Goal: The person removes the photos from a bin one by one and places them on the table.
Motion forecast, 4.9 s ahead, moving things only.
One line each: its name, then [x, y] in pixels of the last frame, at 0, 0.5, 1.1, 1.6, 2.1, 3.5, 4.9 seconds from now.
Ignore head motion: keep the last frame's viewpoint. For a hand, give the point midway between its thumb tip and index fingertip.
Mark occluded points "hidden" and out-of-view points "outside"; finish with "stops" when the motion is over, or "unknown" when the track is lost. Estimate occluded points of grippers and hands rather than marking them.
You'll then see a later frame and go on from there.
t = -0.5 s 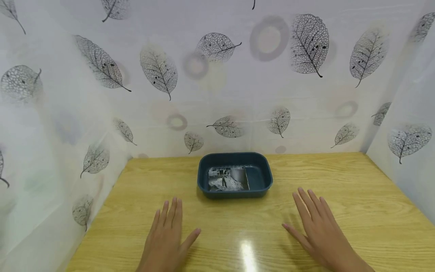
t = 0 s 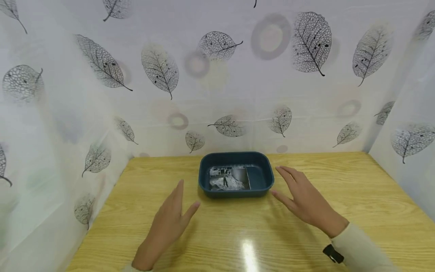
black-and-white photo of a standing figure: [229, 178] [229, 178] [229, 178] [228, 178] [229, 177] [232, 174] [286, 160]
left hand: [190, 191] [195, 175] [202, 177] stops
right hand: [274, 180] [252, 165] [239, 175] [239, 177] [240, 176] [245, 161] [298, 148]

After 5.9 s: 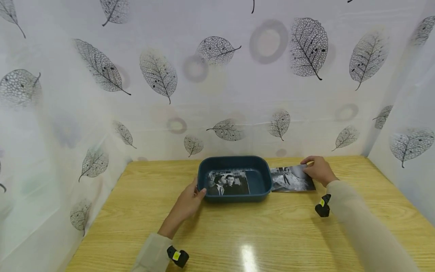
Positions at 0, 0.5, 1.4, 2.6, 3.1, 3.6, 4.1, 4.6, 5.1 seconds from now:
right hand: [302, 167] [302, 172] [301, 168] [243, 166] [238, 178] [239, 181] [240, 178] [241, 172] [244, 164]

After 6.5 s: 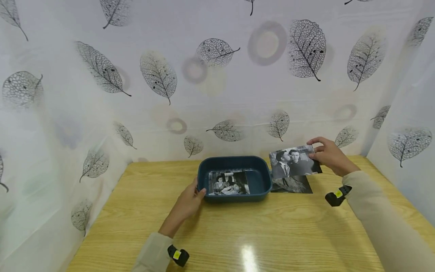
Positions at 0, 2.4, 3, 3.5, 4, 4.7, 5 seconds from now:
black-and-white photo of two men in suits: [295, 162] [329, 182] stops
right hand: [308, 149] [346, 176] [345, 170] [308, 148] [264, 151] [240, 175] [239, 178]

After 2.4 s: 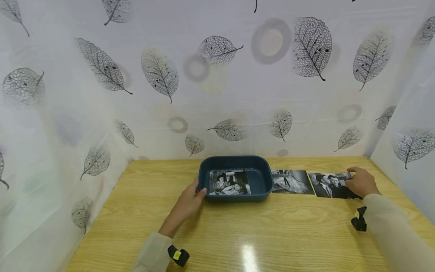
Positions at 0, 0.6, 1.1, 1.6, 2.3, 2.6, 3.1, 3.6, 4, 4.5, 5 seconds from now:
black-and-white photo of a seated and a reclining person: [230, 182] [230, 182] [230, 182] [230, 182] [230, 182] [230, 182] [230, 182] [231, 180] [231, 179] [238, 173] [264, 168]
right hand: [350, 178] [349, 171] [312, 148] [267, 151] [241, 175] [240, 178] [241, 179] [242, 175] [243, 168] [251, 160] [276, 157]

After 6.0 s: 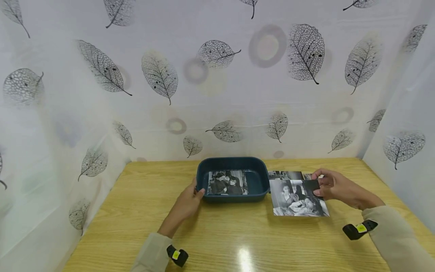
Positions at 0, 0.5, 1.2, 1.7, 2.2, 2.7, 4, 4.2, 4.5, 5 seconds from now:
black-and-white photo of a seated and a reclining person: [298, 198] [296, 211] [292, 213] [292, 213] [288, 215] stops
right hand: [313, 188] [311, 199] [306, 204] [306, 205] [294, 175] [255, 165] [238, 179] [240, 177] [242, 176] [248, 167]

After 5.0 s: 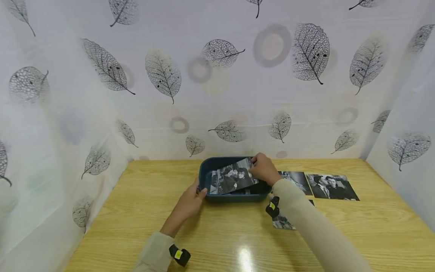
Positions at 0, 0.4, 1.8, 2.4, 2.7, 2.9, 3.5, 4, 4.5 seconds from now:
black-and-white photo of a couple in dark clothes: [233, 177] [247, 169] hidden [346, 216] stops
right hand: [251, 167] [261, 159] unknown

